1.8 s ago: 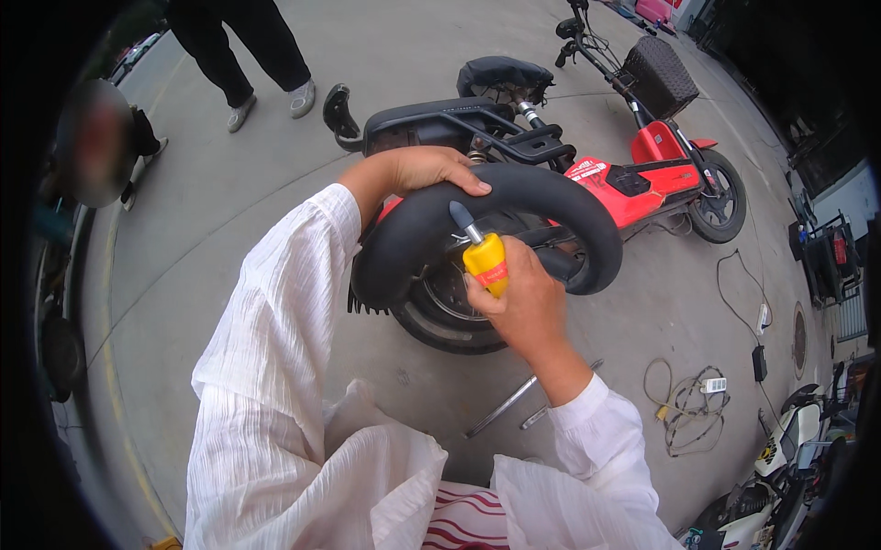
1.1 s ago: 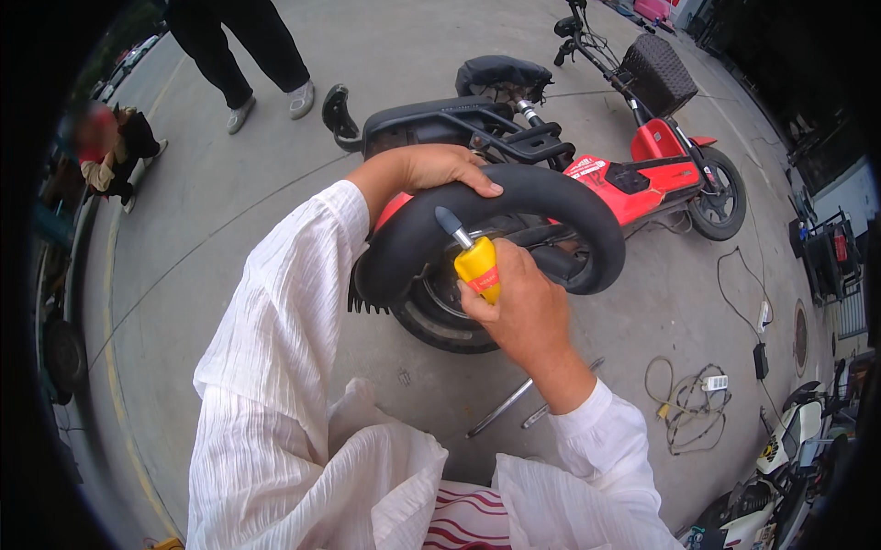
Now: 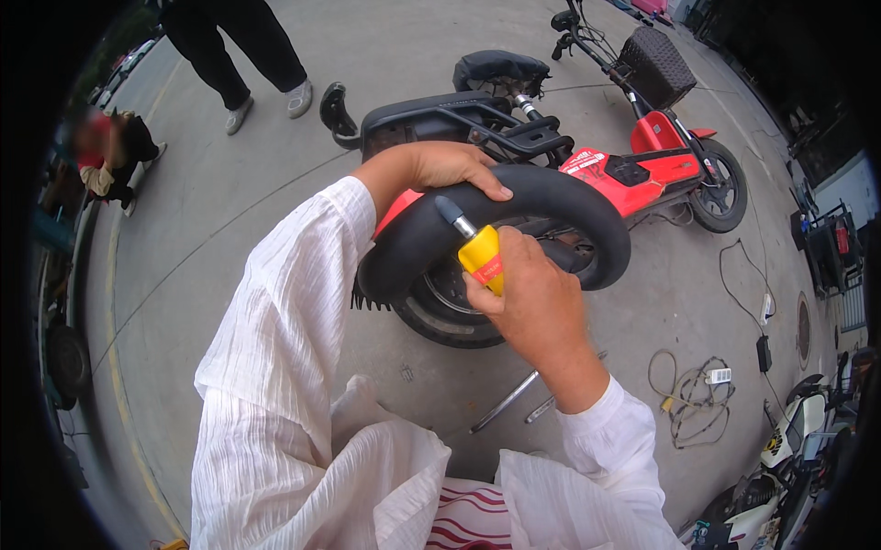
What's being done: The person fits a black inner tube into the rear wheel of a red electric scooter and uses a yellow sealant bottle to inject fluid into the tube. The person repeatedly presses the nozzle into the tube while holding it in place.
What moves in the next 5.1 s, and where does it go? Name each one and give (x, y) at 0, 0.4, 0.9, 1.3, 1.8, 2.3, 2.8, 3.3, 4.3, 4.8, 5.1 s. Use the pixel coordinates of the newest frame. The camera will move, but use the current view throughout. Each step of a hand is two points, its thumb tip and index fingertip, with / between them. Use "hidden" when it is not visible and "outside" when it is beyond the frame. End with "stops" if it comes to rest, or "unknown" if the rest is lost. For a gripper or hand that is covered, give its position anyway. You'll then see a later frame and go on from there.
yellow rotary tool with grey tip: (485, 263) (491, 263) (506, 264) (497, 270) (506, 256) (486, 271) (493, 275) (498, 273) (512, 256) (522, 264) (533, 275)
right hand: (475, 272)/(509, 246) (478, 278)/(512, 252) (489, 282)/(525, 252) (484, 284)/(519, 253) (486, 270)/(523, 235) (472, 284)/(505, 244) (478, 288)/(510, 250) (481, 286)/(515, 247) (496, 268)/(531, 237) (506, 277)/(540, 248) (516, 285)/(551, 257)

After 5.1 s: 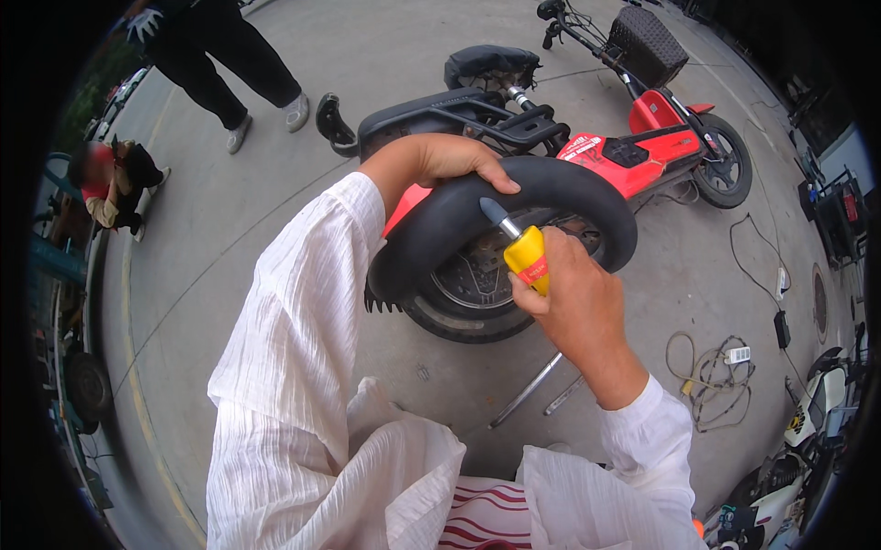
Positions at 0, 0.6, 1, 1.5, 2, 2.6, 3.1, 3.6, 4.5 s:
yellow rotary tool with grey tip: (531, 264) (521, 248) (493, 274) (516, 262) (522, 256) (509, 268) (506, 271) (524, 251) (525, 252)
left hand: (516, 193)/(512, 190) (531, 202)/(528, 199) (526, 199)/(523, 195) (513, 191)/(512, 187) (512, 184)/(509, 179) (506, 176)/(504, 179) (509, 182)/(506, 180) (529, 195)/(524, 192) (530, 205)/(529, 193)
right hand: (516, 276)/(547, 245) (508, 265)/(540, 232) (487, 289)/(515, 251) (501, 278)/(533, 238) (505, 268)/(539, 230) (493, 281)/(525, 241) (494, 282)/(527, 242) (511, 267)/(543, 229) (511, 272)/(545, 238)

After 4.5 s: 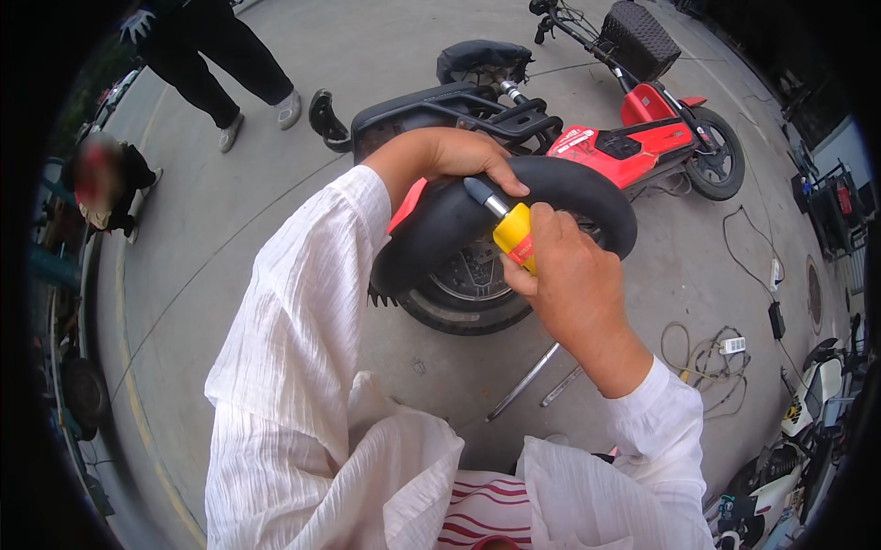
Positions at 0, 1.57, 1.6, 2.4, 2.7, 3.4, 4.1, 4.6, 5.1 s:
yellow rotary tool with grey tip: (519, 242) (499, 264) (503, 262) (504, 259) (517, 250) (507, 262) (568, 262) (642, 382) (606, 421)
black inner tube: (531, 181) (524, 171) (525, 171) (524, 167) (522, 163) (521, 165) (524, 167) (547, 326) (517, 383)
left hand: (523, 196)/(521, 185) (512, 180)/(506, 174) (512, 180)/(506, 173) (509, 171)/(503, 172) (506, 168)/(501, 172) (508, 168)/(502, 171) (508, 175)/(501, 166) (500, 362)/(525, 295) (466, 299)/(461, 294)
right hand: (506, 262)/(539, 228) (492, 274)/(525, 232) (491, 275)/(524, 233) (490, 273)/(522, 232) (498, 264)/(532, 227) (491, 274)/(524, 236) (539, 257)/(561, 229) (648, 360)/(641, 361) (599, 409)/(613, 413)

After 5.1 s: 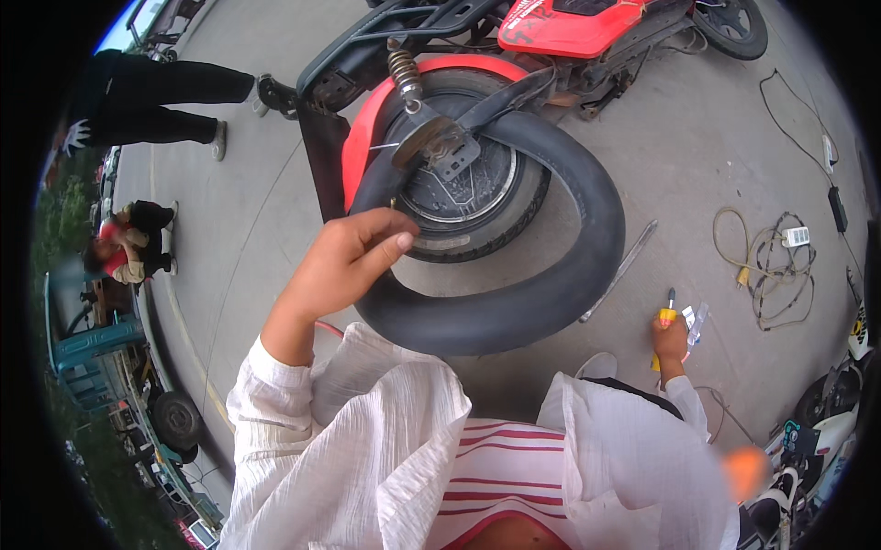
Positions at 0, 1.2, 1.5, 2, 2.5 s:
black inner tube: (498, 322) (538, 305) (539, 305) (543, 306) (548, 305)
left hand: (408, 238)/(410, 231) (417, 213)/(413, 206) stops
right hand: (653, 317)/(671, 319) (633, 224)/(621, 223) stops

